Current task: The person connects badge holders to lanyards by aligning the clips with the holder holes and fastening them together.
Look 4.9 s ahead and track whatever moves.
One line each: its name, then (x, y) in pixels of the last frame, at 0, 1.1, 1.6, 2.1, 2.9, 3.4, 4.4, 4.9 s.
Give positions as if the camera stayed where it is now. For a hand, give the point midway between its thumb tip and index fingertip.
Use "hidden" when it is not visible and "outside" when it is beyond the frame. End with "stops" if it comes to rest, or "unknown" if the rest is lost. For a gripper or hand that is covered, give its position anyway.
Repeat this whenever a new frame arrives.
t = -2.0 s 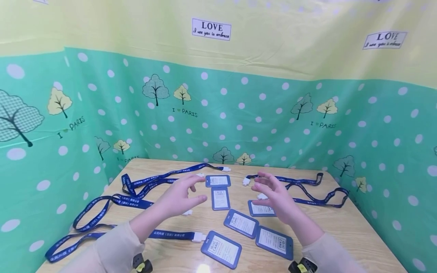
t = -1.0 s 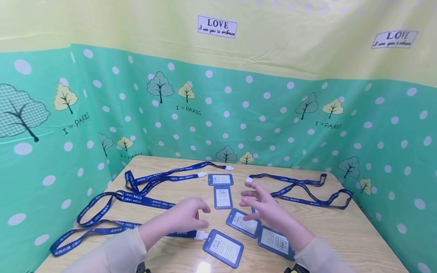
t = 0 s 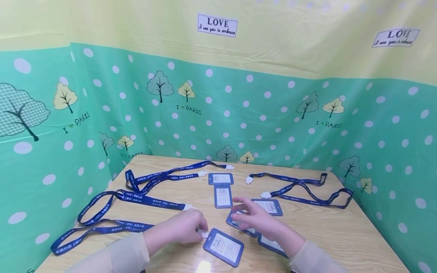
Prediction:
left hand: (202, 239) (196, 240) (191, 241) (190, 241) stops
right hand: (230, 208) (217, 214) (209, 219) (207, 221) (208, 214) (220, 204) (224, 218) (221, 240)

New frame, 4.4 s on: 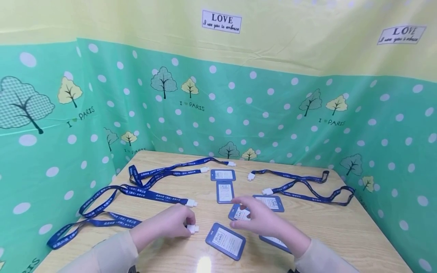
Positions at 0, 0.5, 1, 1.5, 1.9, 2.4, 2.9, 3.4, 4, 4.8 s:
right hand: (227, 213) (224, 235) (223, 245) (225, 249) (226, 250) (225, 251) stops

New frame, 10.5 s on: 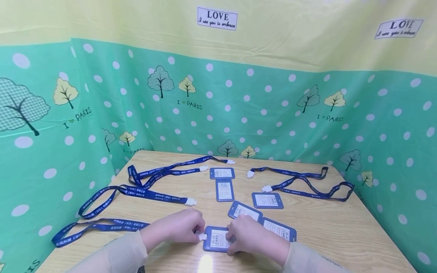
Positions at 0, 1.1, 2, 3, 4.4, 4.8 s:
left hand: (198, 242) (199, 243) (199, 245) (204, 214) (205, 186) (201, 190)
right hand: (222, 250) (221, 251) (222, 251) (228, 207) (229, 174) (225, 179)

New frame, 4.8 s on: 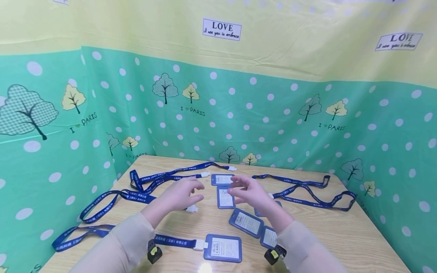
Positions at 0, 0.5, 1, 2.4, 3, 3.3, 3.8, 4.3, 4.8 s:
blue lanyard with white clip: (126, 194) (126, 194) (126, 195) (128, 196) (131, 202) stops
left hand: (202, 195) (197, 203) (194, 208) (194, 215) (200, 221) stops
right hand: (226, 185) (220, 194) (216, 201) (214, 207) (218, 210) (220, 211) (222, 207) (230, 199) (236, 197)

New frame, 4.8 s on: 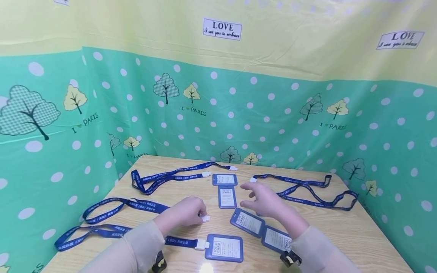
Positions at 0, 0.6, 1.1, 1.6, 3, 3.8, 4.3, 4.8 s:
blue badge holder: (248, 222) (248, 222) (248, 222) (247, 222) (243, 223) (238, 222) (235, 222) (231, 221)
right hand: (237, 197) (244, 211) (249, 224) (249, 229) (244, 230) (239, 229) (236, 228) (232, 229)

